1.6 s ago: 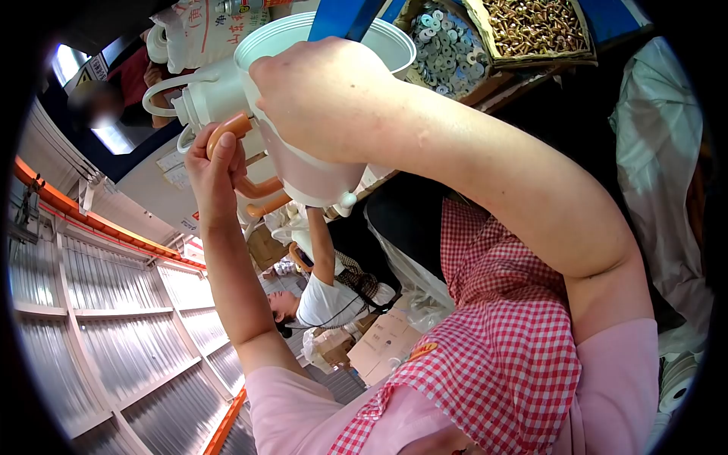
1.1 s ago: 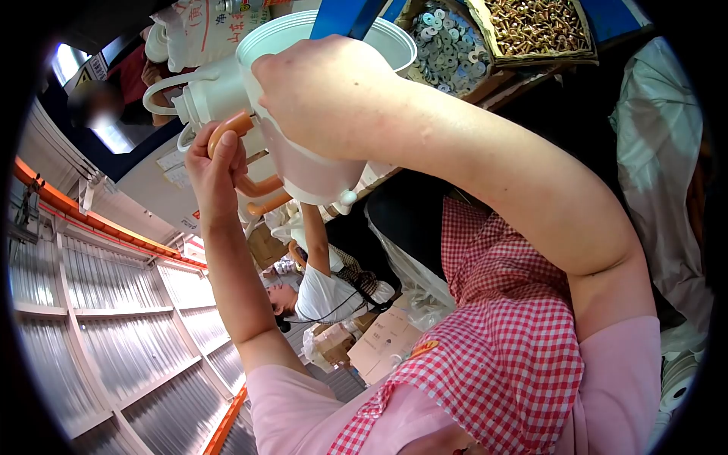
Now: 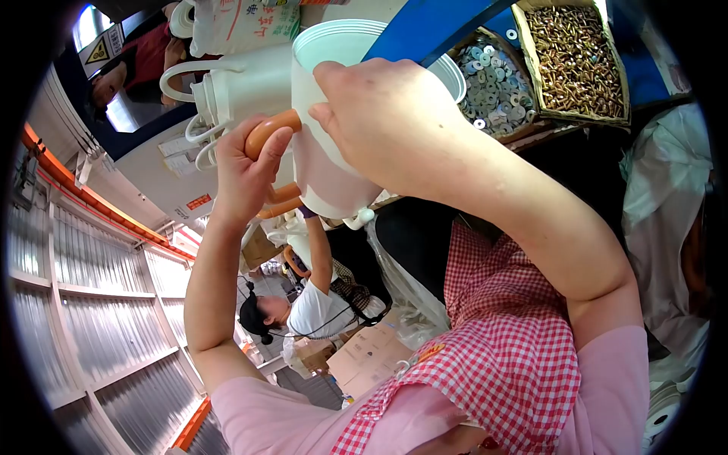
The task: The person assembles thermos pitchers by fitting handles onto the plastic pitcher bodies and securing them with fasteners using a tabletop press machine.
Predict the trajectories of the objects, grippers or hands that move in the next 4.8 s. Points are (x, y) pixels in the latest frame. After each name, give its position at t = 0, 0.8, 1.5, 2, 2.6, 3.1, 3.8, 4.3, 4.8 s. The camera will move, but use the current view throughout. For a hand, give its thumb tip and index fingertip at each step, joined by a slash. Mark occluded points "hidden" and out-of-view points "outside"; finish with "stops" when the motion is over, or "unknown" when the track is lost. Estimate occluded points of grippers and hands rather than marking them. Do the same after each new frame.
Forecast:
white pitcher body with orange handle: (339, 142) (340, 177) (442, 340) (410, 335) (389, 314) (389, 301) (281, 317) (263, 263) (260, 221)
round white base cap: hidden hidden hidden hidden (567, 191) (516, 144) (406, 249) (335, 213) (325, 196)
left hand: (289, 130)/(287, 134) (270, 180)/(279, 163) (437, 323)/(434, 293) (421, 341)/(410, 317) (420, 339)/(410, 319) (437, 346)/(421, 318) (323, 327)/(315, 317) (295, 240)/(292, 241) (295, 213)/(294, 210)
right hand: (323, 113)/(345, 100) (431, 177)/(455, 136) unknown

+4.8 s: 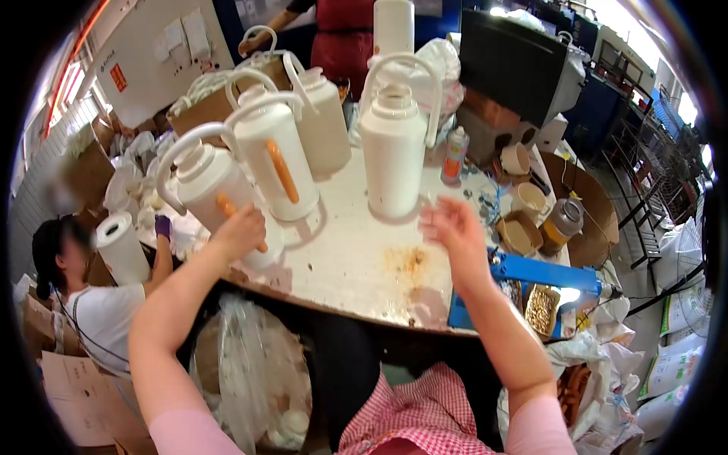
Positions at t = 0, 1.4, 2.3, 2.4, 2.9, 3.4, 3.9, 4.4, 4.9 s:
white pitcher body with orange handle: (218, 193) (254, 217) stops
white plastic pitcher body: (394, 154) (399, 403) (410, 395) stops
round white base cap: (262, 248) (278, 252) stops
small brass screw: hidden hidden hidden (540, 300) (530, 282) (497, 246) stops
left hand: (250, 234)/(250, 230) (344, 383)/(349, 367) (350, 369)/(358, 358) (349, 369)/(357, 358) (356, 369)/(362, 355) stops
right hand: (435, 217)/(437, 200) (461, 374)/(459, 367) (543, 307)/(542, 305) (543, 307)/(542, 306) (533, 284)/(534, 282) (504, 245)/(504, 240) (502, 244)/(500, 239) (510, 302)/(507, 299) (500, 304)/(502, 301)

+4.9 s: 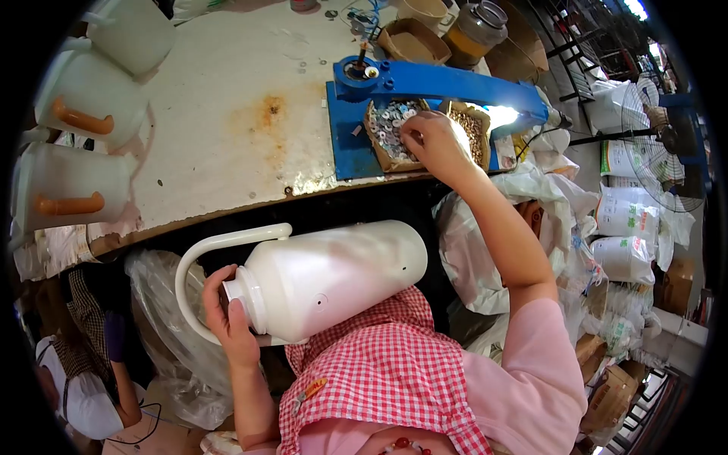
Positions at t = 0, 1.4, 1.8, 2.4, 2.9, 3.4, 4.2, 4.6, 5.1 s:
white plastic pitcher body: (330, 280) (218, 183) (357, 73) (409, 76) (413, 79) (438, 93) (430, 90) (439, 92) (445, 98)
left hand: (233, 301)/(227, 270) (106, 282)/(115, 255) (176, 97)/(195, 87) (262, 65)/(276, 61) (271, 67)/(285, 64) (375, 47)/(367, 26) (372, 42)/(360, 24) (381, 42)/(369, 27) (367, 49)/(363, 24)
right hand: (404, 137)/(406, 133) (313, 146)/(296, 117) (478, 82)/(471, 67) (518, 108)/(513, 93) (514, 107)/(506, 95) (519, 206)/(525, 199) (534, 241)/(533, 246) (519, 256)/(529, 245) (520, 268)/(515, 254)

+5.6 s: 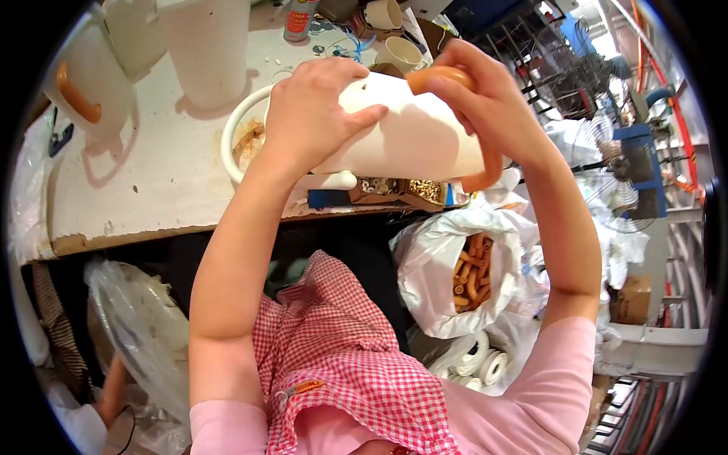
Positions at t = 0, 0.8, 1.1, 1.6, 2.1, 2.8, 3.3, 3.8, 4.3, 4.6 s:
white plastic pitcher body: (381, 131) (368, 142) (372, 127) (363, 122) (374, 128) (423, 136) (213, 178) (223, 225) (227, 225) (231, 223)
curved orange handle: (475, 119) (382, 69) (381, 70) (378, 73) (382, 72) (446, 61) (144, 73) (158, 163) (160, 172) (161, 176)
small brass screw: hidden hidden hidden hidden hidden hidden (423, 168) (420, 150) (362, 91) (361, 90)
left hand: (380, 108)/(361, 75) (368, 113)/(352, 80) (368, 111)/(351, 77) (365, 110)/(351, 74) (367, 110)/(355, 72) (430, 66)/(407, 49) (99, 118)/(98, 114) (123, 205)/(112, 196) (127, 213)/(114, 204) (130, 219)/(114, 207)
right hand: (427, 84)/(436, 82) (356, 80)/(382, 68) (353, 83)/(389, 74) (350, 84)/(390, 75) (358, 79)/(391, 74) (497, 131)/(481, 128) (425, 176)/(424, 173) (427, 150)/(426, 146) (372, 86)/(370, 78) (376, 83)/(372, 81)

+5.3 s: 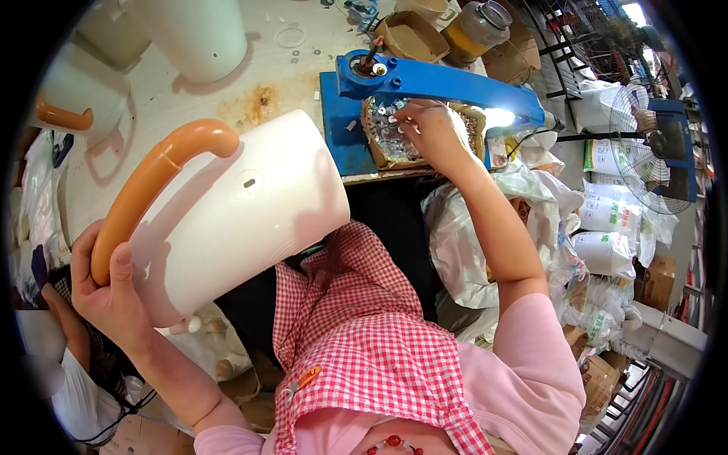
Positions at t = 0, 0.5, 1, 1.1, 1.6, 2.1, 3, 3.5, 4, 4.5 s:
white plastic pitcher body: (239, 218) (238, 218) (239, 216) (237, 215) (235, 210) (317, 65) (339, 84) (362, 89) (360, 95) (371, 93)
curved orange handle: (154, 176) (152, 175) (156, 182) (154, 181) (151, 168) outside outside outside (366, 8) (366, 12)
small metal washer: (395, 117) (414, 120) (388, 34) (381, 36) (379, 46) hidden hidden hidden hidden hidden
left hand: (116, 237)/(101, 221) (121, 240)/(107, 227) (130, 242)/(111, 229) (128, 240)/(110, 227) (122, 228)/(104, 213) (195, 25)/(160, 17) outside (400, 21)/(358, 17) (405, 32)/(356, 17) (399, 38)/(353, 21)
right hand: (404, 124)/(401, 117) (400, 126)/(401, 123) (407, 41)/(406, 32) (402, 44)/(400, 37) (410, 65)/(423, 54) (443, 72)/(407, 57) (432, 69)/(401, 68) (430, 70)/(398, 67) (430, 68)/(401, 61) (434, 70)/(404, 68)

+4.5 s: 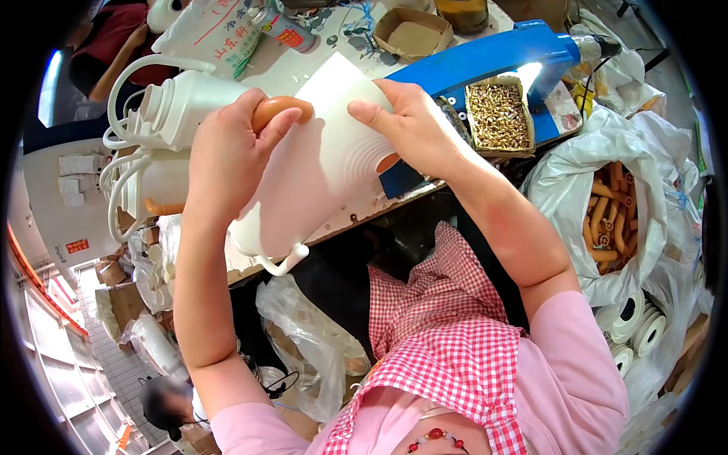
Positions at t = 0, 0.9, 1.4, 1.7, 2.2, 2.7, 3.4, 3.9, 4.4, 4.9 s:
white plastic pitcher body: (313, 159) (319, 213) (509, 305) (461, 272) (405, 335) (385, 323) (396, 328) (324, 365) (160, 276) (175, 262)
round white base cap: hidden (644, 346) (623, 302) (665, 312) (501, 277) (479, 263) (416, 352) (420, 307) (206, 255) (209, 252)
curved orange handle: (264, 114) (234, 205) (472, 366) (420, 319) (350, 377) (350, 364) (367, 372) (279, 391) (169, 288) (166, 273)
left hand: (297, 110)/(270, 119) (250, 157)/(246, 140) (421, 327)/(417, 306) (396, 300)/(394, 265) (398, 331)/(391, 304) (415, 336)/(399, 309) (421, 346)/(407, 321) (359, 353)/(341, 328) (207, 264)/(208, 262) (139, 143)/(124, 146)
right hand: (353, 103)/(349, 106) (546, 213)/(571, 187) (621, 318)/(614, 320) (672, 343)/(672, 323) (513, 336)/(525, 282) (487, 306)/(494, 262) (400, 319)/(378, 231) (575, 186)/(526, 153) (515, 205)/(500, 199) (458, 228)/(450, 229)

